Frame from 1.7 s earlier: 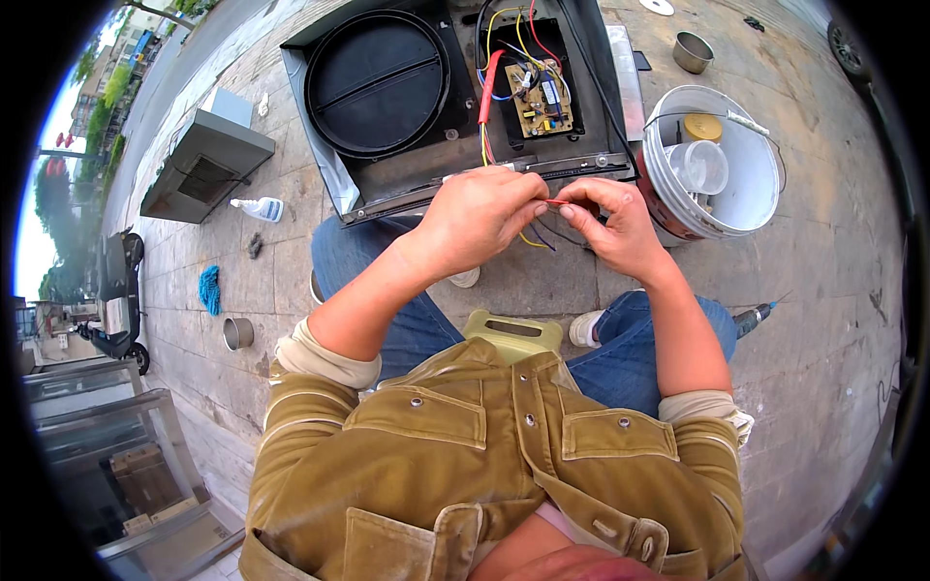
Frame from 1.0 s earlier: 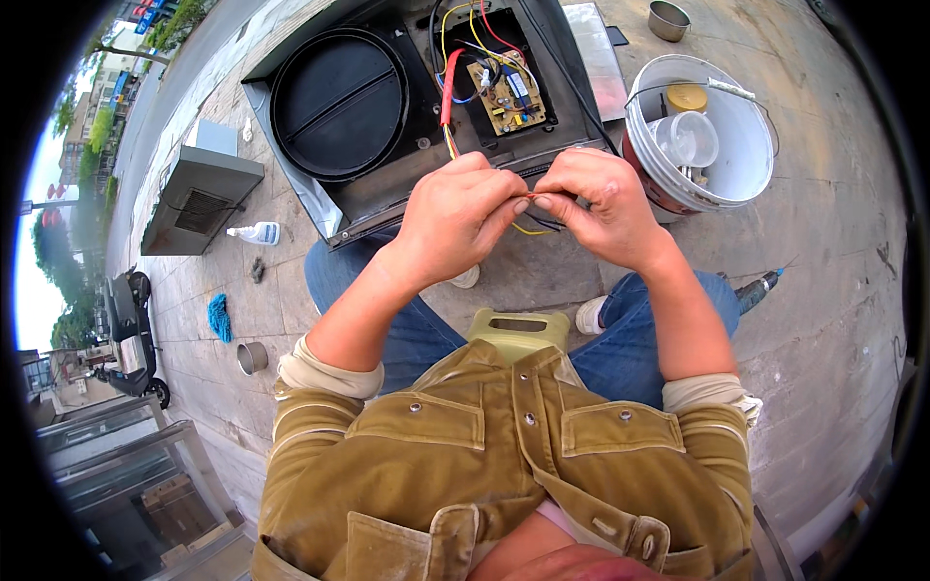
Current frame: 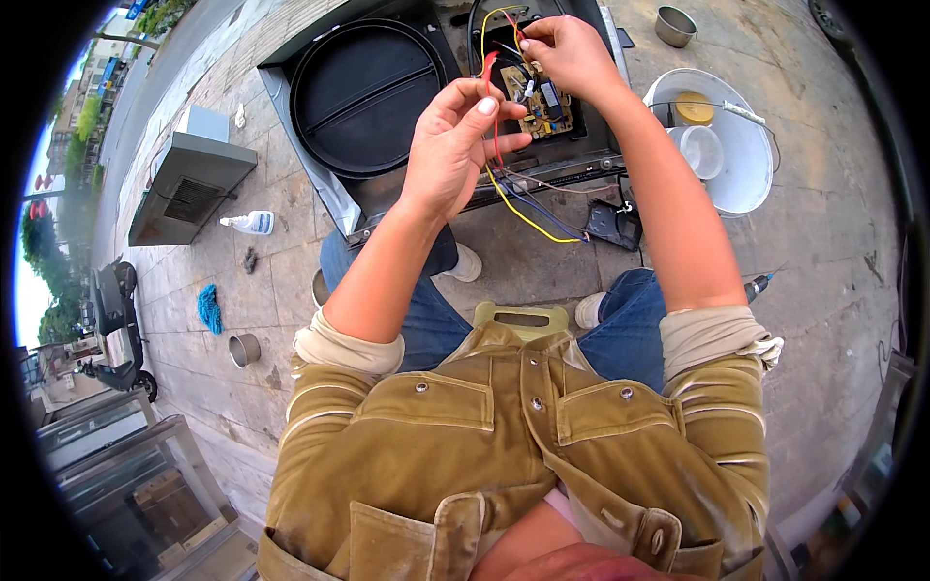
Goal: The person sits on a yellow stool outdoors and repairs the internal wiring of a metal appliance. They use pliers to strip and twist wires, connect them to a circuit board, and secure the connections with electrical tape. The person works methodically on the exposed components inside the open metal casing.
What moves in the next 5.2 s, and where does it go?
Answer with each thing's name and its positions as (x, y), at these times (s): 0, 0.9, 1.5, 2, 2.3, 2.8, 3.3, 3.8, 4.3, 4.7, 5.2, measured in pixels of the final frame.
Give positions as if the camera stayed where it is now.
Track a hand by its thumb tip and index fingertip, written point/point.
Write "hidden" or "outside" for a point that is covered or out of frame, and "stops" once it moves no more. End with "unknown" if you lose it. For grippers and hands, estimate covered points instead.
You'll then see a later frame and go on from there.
red-sleeved multicolored wire bundle: (488, 109) (517, 97) (517, 93) (523, 90) (516, 77) (527, 71) (528, 69) (520, 74) (525, 65) (528, 66) (534, 68)
left hand: (489, 97)/(499, 94) (534, 69)/(535, 68) (535, 79)/(538, 75) (540, 75)/(543, 72) (528, 54)/(527, 47) (542, 55)/(545, 48) (543, 60)/(544, 53) (512, 71)/(516, 52) (535, 50)/(544, 36) (532, 48)/(538, 40) (541, 55)/(550, 42)
right hand: (524, 43)/(527, 34) (590, 78)/(568, 70) (565, 95)/(566, 92) (562, 101)/(548, 87) (591, 135)/(567, 132) (567, 42)/(568, 33) (531, 55)/(526, 45) (544, 54)/(531, 48) (542, 57)/(527, 47) (545, 57)/(531, 47) (551, 58)/(537, 57)

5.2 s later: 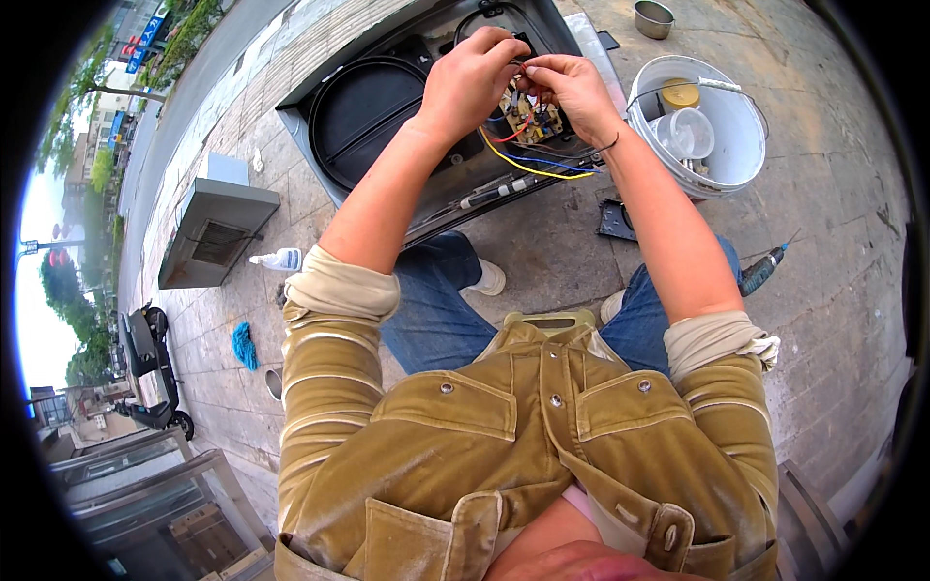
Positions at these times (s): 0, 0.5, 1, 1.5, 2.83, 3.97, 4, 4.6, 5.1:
left hand: (515, 67)/(521, 55) (522, 65)/(522, 58) (521, 66)/(522, 58) (518, 75)/(511, 74) (525, 81)/(523, 79) (522, 77)/(524, 68) (523, 77)/(523, 69) (532, 87)/(522, 79) (524, 92)/(524, 74)
right hand: (526, 68)/(514, 70) (537, 68)/(523, 68) (532, 72)/(521, 71) (539, 77)/(531, 69) (538, 84)/(530, 82) stops

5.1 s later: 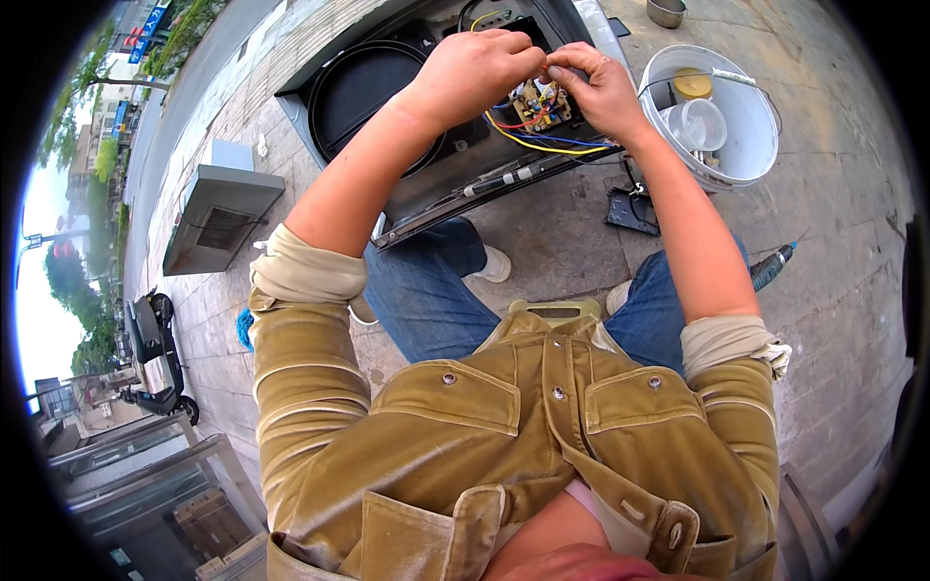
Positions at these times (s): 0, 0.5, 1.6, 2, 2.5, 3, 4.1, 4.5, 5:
red-sleeved multicolored wire bundle: (535, 76) (530, 74) (528, 73) (531, 125) (530, 109) (510, 117) (523, 93) (532, 84) (531, 90)
small white crimp cap: hidden hidden hidden hidden hidden hidden (655, 133) (566, 57) (566, 68)
left hand: (530, 77)/(531, 59) (538, 68)/(528, 60) (525, 58)/(536, 42) (558, 62)/(553, 51) (542, 100)/(533, 81) (510, 100)/(503, 93) (548, 88)/(548, 80) (552, 82)/(552, 71) (552, 82)/(551, 72)
right hand: (549, 73)/(542, 66) (550, 68)/(544, 63) (550, 64)/(550, 55) (568, 60)/(560, 57) (593, 248)/(593, 252) (617, 218)/(624, 217) (654, 134)/(649, 131) (574, 54)/(568, 46) (574, 63)/(564, 54)

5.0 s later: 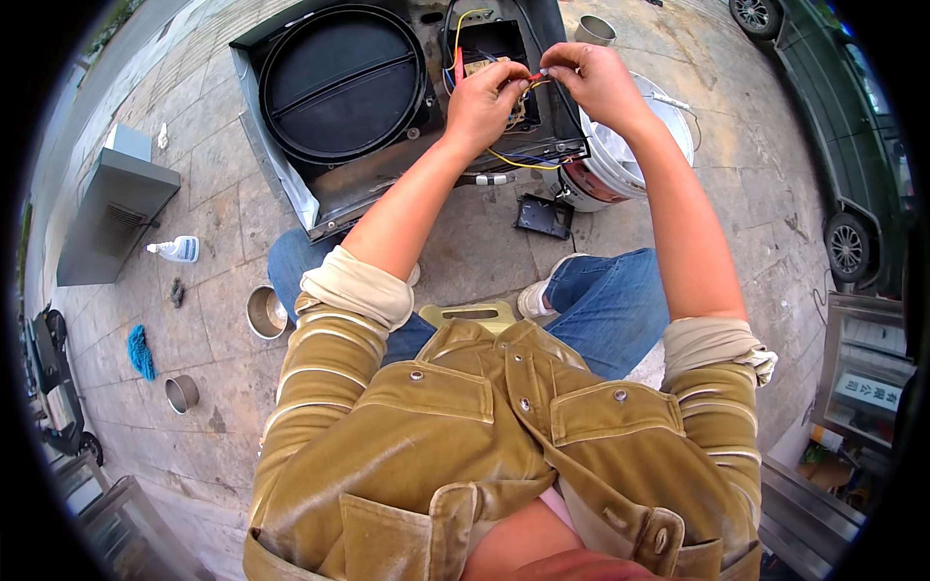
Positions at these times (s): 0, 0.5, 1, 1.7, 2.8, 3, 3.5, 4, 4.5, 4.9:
red-sleeved multicolored wire bundle: (501, 87) (510, 85) (492, 86) (480, 81) (489, 61) (506, 73) (503, 87) stops
wire stripping pliers: (484, 179) (484, 179) (484, 179) (468, 180) (569, 94) (591, 80) (565, 88) (558, 85) stops
small white crimp cap: (543, 73) (546, 69) (543, 61) (536, 44) (532, 34) (532, 37) (552, 67) stops
left hand: (525, 83)/(525, 74) (529, 80)/(534, 69) (509, 69)/(515, 53) (511, 56)/(522, 47) (524, 49)/(525, 36) (520, 51)/(525, 39) (529, 69)/(537, 60) stops
right hand: (553, 70)/(545, 60) (547, 75)/(545, 60) (656, 202)/(656, 191) (510, 191)/(502, 180) (542, 132)/(536, 107) (576, 101)/(552, 90) (559, 104)/(543, 108) (546, 100)/(541, 105) stops

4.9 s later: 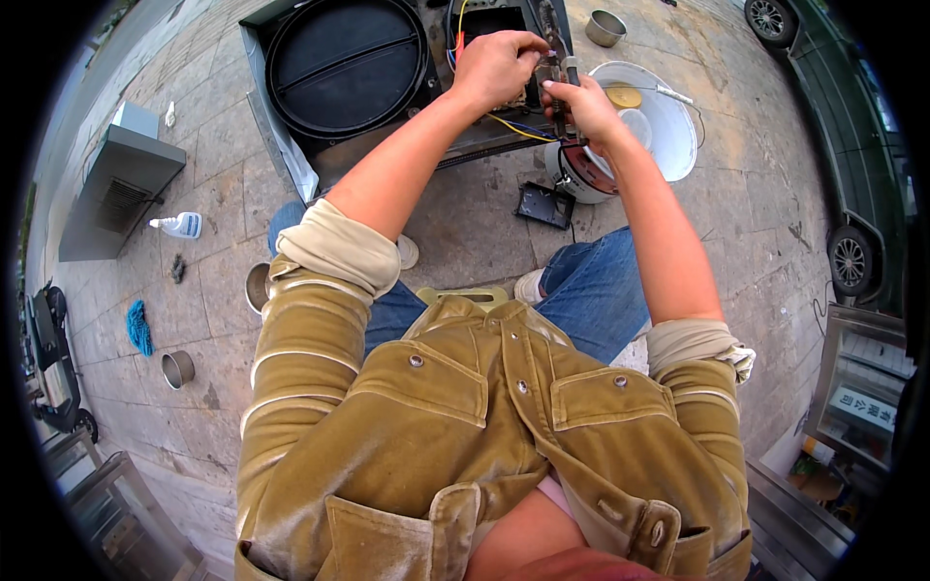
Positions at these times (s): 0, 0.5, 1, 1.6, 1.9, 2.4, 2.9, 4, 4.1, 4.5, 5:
red-sleeved multicolored wire bundle: (506, 73) (503, 71) (477, 90) (482, 88) (487, 85) (492, 83) (450, 39) (432, 42) (431, 43) (432, 46) (426, 53)
wire stripping pliers: (559, 67) (559, 57) (475, 186) (424, 160) (458, 145) stops
small white crimp cap: (552, 54) (554, 45) (534, 24) (534, 24) (534, 24) (534, 24) (497, 16) hidden hidden (488, 11) (503, 10)
thin black wire: hidden hidden hidden hidden hidden (543, 93) (533, 62) (528, 87) (524, 88) (503, 95) (478, 111)
left hand: (537, 54)/(543, 46) (532, 52)/(539, 41) (465, 32)/(475, 22) (471, 58)/(481, 49) (493, 64)/(487, 53) (478, 80)/(473, 75) (439, 25)/(442, 27) (420, 22)/(422, 23) (418, 22)/(419, 24) (415, 24)/(416, 28) (410, 28)/(410, 29)
right hand: (542, 82)/(543, 89) (547, 71)/(550, 70) (500, 227)/(511, 165) (429, 180)/(441, 138) (445, 177)/(452, 141) (558, 115)/(561, 98) (559, 77)/(569, 53) (575, 82)/(573, 68) (557, 82)/(551, 66) (516, 107)/(511, 81) (519, 120)/(521, 112)

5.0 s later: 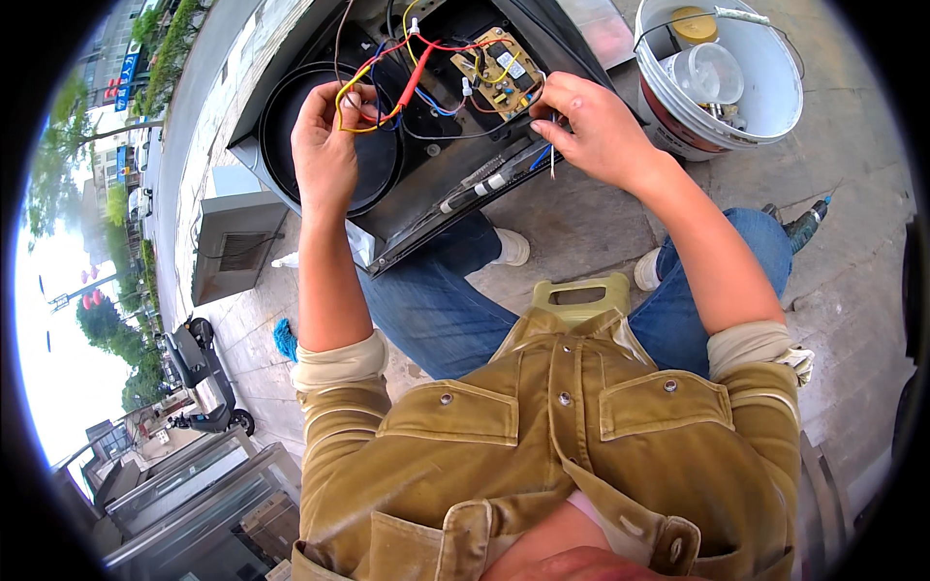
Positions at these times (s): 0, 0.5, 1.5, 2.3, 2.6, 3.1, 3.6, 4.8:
red-sleeved multicolored wire bundle: (395, 99) (397, 101) (391, 107) (391, 87) (394, 63) stops
thin black wire: (487, 132) (488, 139) (481, 146) (513, 112) (512, 101) (457, 52) (415, 65) (422, 61)
left hand: (354, 91)/(360, 86) (354, 92)/(359, 86) (351, 94)/(359, 90) (341, 96)/(344, 81) (487, 161)/(473, 121) (449, 88)/(445, 63) (421, 91)/(414, 71) (421, 95)/(415, 72)
right hand: (542, 124)/(541, 112) (549, 120)/(530, 101) (559, 96)/(540, 41) (535, 110)/(522, 97) (527, 108)/(523, 97) (539, 101)/(523, 89) (547, 84)/(528, 67) (546, 77)/(519, 55)

